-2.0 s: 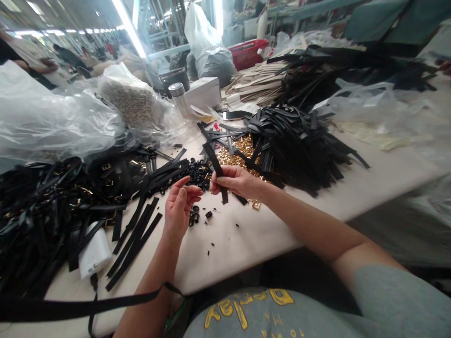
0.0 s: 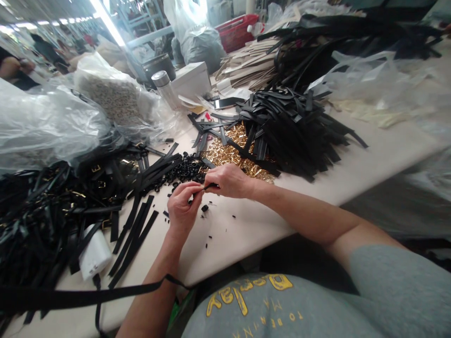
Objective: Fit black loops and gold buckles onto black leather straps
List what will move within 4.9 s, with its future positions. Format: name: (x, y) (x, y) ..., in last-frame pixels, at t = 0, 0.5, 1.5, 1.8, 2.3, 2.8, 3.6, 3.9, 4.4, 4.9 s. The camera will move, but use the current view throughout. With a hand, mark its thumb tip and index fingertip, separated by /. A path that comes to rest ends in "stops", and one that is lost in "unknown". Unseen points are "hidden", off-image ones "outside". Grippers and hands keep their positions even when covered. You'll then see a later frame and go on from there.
black leather strap: (219, 185) (218, 180) (223, 177) (225, 177) (225, 179) stops
small black loop: (205, 208) (205, 208) (205, 208) (205, 208) (205, 205) (200, 187) (201, 184) (200, 183) (200, 184) (202, 187)
left hand: (203, 192)/(203, 191) (194, 186)/(196, 192) (186, 187)/(184, 190) (190, 185)/(189, 186) (205, 206)/(207, 204) (201, 185)/(198, 182) (199, 184)/(196, 181) (204, 185)/(199, 184) (203, 187)/(199, 188) (201, 189)/(198, 191)
right hand: (207, 187)/(208, 187) (205, 185)/(206, 182) (207, 176)/(212, 176) (208, 179)/(211, 179) (206, 183)/(209, 182) (203, 184)/(207, 184) (202, 184)/(203, 180) (203, 183)/(195, 175) (201, 186)/(204, 183) (210, 186)/(214, 189)

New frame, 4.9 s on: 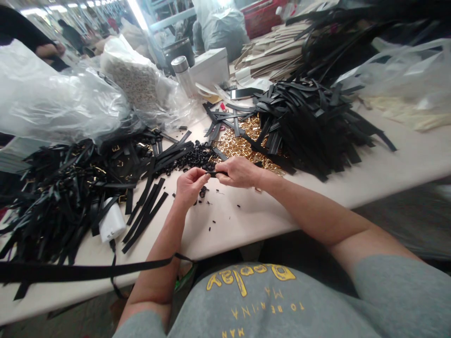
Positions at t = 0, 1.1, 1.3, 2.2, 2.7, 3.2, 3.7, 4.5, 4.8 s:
left hand: (211, 175)/(207, 178) (179, 200)/(174, 207) (196, 210)/(196, 208) (205, 185)/(204, 188) (202, 177)/(203, 177) (184, 169)/(184, 169) (198, 169)/(196, 168) (194, 162)/(191, 166) (198, 164)/(196, 168)
right hand: (219, 174)/(223, 177) (212, 174)/(212, 171) (212, 179)/(210, 177) (208, 186)/(207, 179) (211, 180)/(215, 179) (214, 176)/(218, 176) (215, 175)/(218, 174) (214, 168)/(218, 167) (215, 166)/(216, 165)

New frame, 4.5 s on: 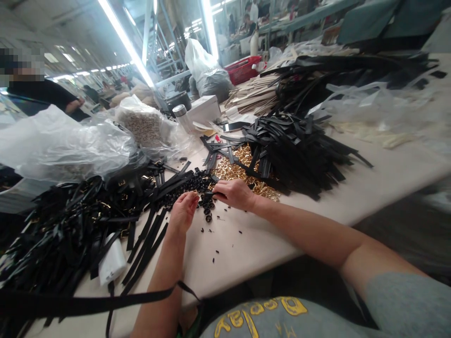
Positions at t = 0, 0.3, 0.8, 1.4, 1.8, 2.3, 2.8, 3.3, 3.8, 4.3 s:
gold buckle: (196, 197) (199, 196) (204, 199) (213, 196) (213, 194) (212, 197) (211, 197) (201, 192) (203, 192) (208, 192)
left hand: (194, 192)/(192, 195) (198, 193)/(196, 196) (205, 192)/(203, 198) (214, 195)/(213, 200) (219, 197)/(217, 196) (216, 197)/(216, 201) (210, 195)/(207, 196) (199, 191)/(196, 193) (201, 191)/(199, 195) (209, 194)/(205, 197)

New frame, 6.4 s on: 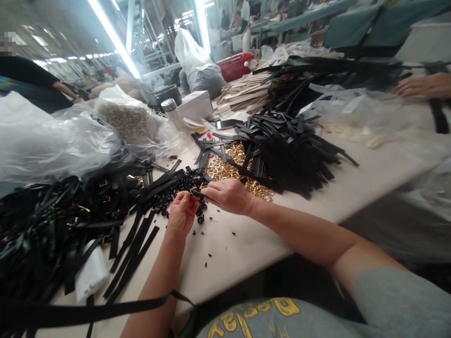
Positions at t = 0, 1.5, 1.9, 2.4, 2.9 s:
gold buckle: (193, 193) (202, 194) (200, 196) (202, 195) (203, 199)
left hand: (190, 194)/(188, 196) (200, 198)/(190, 194) (200, 195)/(195, 193) (201, 195)/(197, 193) (199, 198)/(196, 199)
right hand: (203, 198)/(206, 196) (202, 201)/(203, 204) (203, 201)/(207, 206) stops

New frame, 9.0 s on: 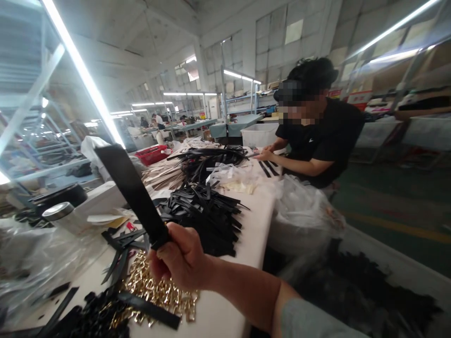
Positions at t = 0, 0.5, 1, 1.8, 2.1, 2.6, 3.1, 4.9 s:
black leather strap: (159, 237) (145, 233) (139, 238) outside outside (118, 305) (121, 297) outside
right hand: (153, 253)/(154, 259) (139, 245)/(138, 252) (138, 248)/(137, 260) outside outside (112, 307)/(123, 317) (116, 301)/(125, 309) outside

